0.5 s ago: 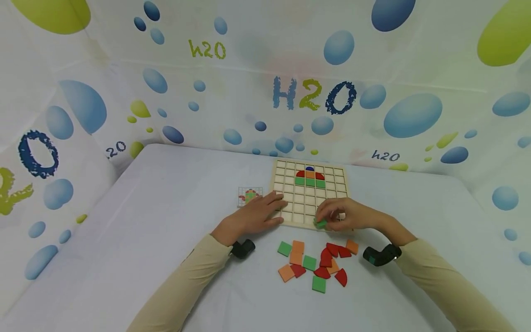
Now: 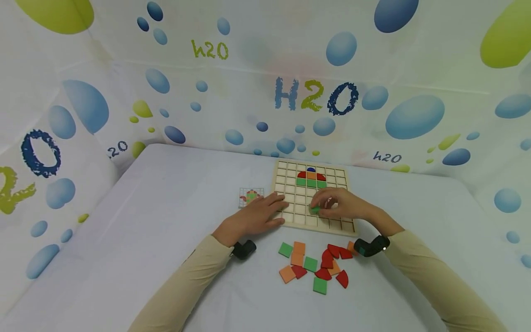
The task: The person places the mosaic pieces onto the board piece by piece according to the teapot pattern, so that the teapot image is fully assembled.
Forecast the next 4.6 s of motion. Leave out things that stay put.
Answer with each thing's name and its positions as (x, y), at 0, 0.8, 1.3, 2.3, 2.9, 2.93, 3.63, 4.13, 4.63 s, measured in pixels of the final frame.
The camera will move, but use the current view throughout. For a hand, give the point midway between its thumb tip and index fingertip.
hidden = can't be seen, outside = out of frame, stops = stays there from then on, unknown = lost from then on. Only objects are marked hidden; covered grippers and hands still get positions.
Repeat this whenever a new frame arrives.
green square tile: (315, 210) (312, 193) stops
orange square tile: (300, 248) (300, 248) (300, 248) (300, 248) (300, 248) (300, 248) (302, 247) (304, 241) (311, 224)
right hand: (309, 210) (306, 195) (306, 194) (301, 208) (294, 238) (294, 239) (295, 249) (297, 243) (303, 226)

